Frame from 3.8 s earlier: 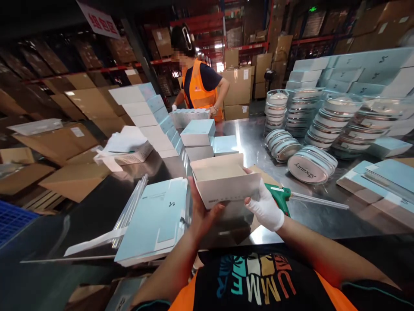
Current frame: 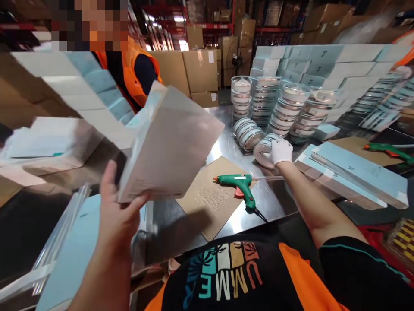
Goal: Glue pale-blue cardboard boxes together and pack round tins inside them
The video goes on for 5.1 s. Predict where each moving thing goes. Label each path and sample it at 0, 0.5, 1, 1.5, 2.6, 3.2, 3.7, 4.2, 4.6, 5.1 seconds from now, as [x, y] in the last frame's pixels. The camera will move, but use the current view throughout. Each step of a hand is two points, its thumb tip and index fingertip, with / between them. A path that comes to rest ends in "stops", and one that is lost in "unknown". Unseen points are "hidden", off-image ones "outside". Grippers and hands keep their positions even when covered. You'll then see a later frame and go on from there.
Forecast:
pale-blue cardboard box: [171, 145] [203, 175] [216, 202] [208, 200] [195, 201] [194, 196] [192, 196] [193, 199] [185, 204] [201, 203]
green hot glue gun: [238, 183] [238, 183] [238, 183] [238, 183] hidden [248, 171] [242, 183] [246, 179] stops
round tin in clear plastic: [267, 152] [261, 150] [215, 179] hidden hidden hidden hidden hidden hidden hidden
left hand: [150, 189]/[110, 162] [184, 210]/[172, 186] [206, 224]/[196, 203] [197, 214]/[199, 198] [188, 200]/[187, 187] [193, 200]/[187, 189] [184, 199]/[183, 186] [185, 201]/[175, 191] [190, 212]/[192, 198] [197, 221]/[206, 202]
right hand: [264, 152]/[272, 144] [260, 146]/[275, 130] [231, 194]/[229, 163] [222, 192]/[220, 184] unknown

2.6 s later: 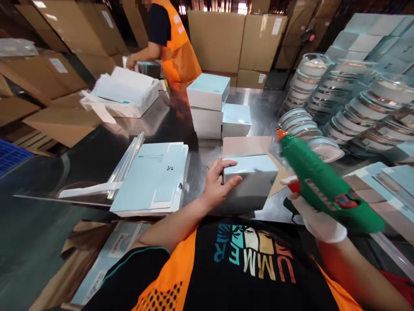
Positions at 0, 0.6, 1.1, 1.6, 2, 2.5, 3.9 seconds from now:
pale-blue cardboard box: [249, 180] [247, 175] [243, 173] [241, 176] [233, 177] [256, 182] [248, 102]
green hot glue gun: hidden [295, 170] [278, 180] [283, 178] stops
left hand: [240, 176]/[236, 164] [241, 178]/[234, 166] [233, 174]/[229, 162] [234, 177]/[223, 164] [235, 187]/[240, 176] [239, 198]/[253, 184] [150, 171]/[135, 170]

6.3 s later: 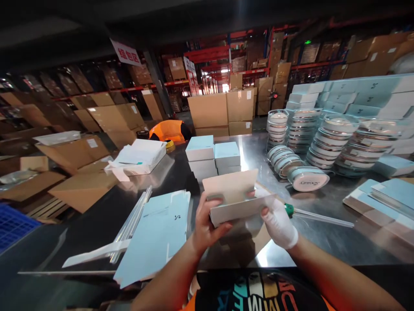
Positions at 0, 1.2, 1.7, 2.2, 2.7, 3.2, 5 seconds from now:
pale-blue cardboard box: [236, 206] [221, 210] [229, 207] [229, 213] [246, 218] [244, 213] [222, 209]
green hot glue gun: [287, 209] hidden hidden [278, 209] [275, 210] stops
round tin in clear plastic: [309, 180] [309, 180] [309, 180] [309, 180] [309, 180] [309, 180] [227, 199]
left hand: [231, 226]/[220, 200] [219, 206]/[211, 195] [234, 215]/[223, 202] [218, 204]/[214, 195] [230, 210]/[218, 196] [236, 225]/[242, 196] [220, 223]/[207, 202]

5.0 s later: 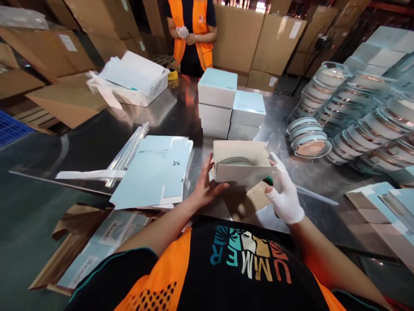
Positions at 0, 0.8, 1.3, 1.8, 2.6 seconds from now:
pale-blue cardboard box: [241, 175] [229, 168] [245, 176] [247, 176] [251, 181]
green hot glue gun: [268, 181] [272, 181] [296, 188] [291, 175] [287, 206]
left hand: [228, 184]/[217, 159] [221, 167]/[215, 156] [243, 176]/[234, 162] stops
right hand: [266, 186]/[266, 159] [275, 194]/[278, 182] [279, 196]/[278, 195] [275, 183]/[280, 187] [260, 181]/[262, 161]

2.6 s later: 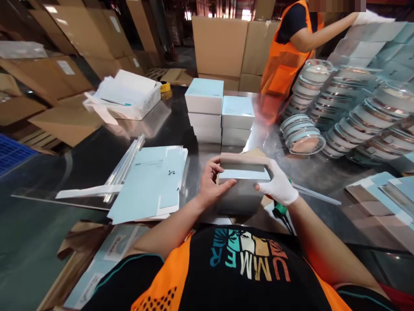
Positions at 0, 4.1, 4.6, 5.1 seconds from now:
pale-blue cardboard box: [243, 183] [243, 100] stops
pale-blue cardboard box: [149, 182] [238, 182] [250, 189] [245, 182]
green hot glue gun: [280, 206] [290, 167] [279, 186] [279, 186]
left hand: [236, 180]/[225, 168] [227, 168]/[219, 156] [237, 174]/[230, 163] [241, 187]/[245, 165]
right hand: [251, 182]/[253, 162] [282, 173]/[277, 178] [279, 173]/[265, 141] [252, 189]/[248, 169]

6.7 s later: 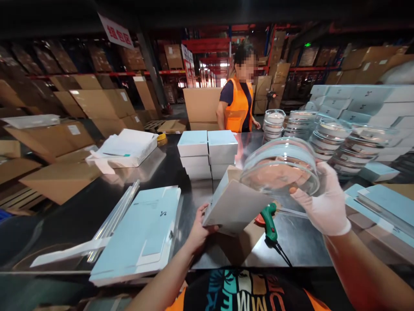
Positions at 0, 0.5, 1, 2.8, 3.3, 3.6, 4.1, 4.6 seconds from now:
pale-blue cardboard box: [234, 203] [234, 192] [230, 209] [231, 210] [225, 212] [225, 213] [227, 216] [229, 217]
green hot glue gun: [268, 216] [268, 216] [268, 216] [244, 213] [269, 194] [263, 211] [261, 232] [261, 232]
round tin in clear plastic: [281, 168] [247, 191] [228, 204] hidden hidden hidden hidden hidden
left hand: [220, 227]/[208, 206] [219, 223]/[204, 200] [222, 230]/[211, 208] [228, 215]/[219, 204] [217, 207]/[213, 200] [216, 208]/[212, 200] [219, 218]/[208, 203] [219, 231]/[213, 201]

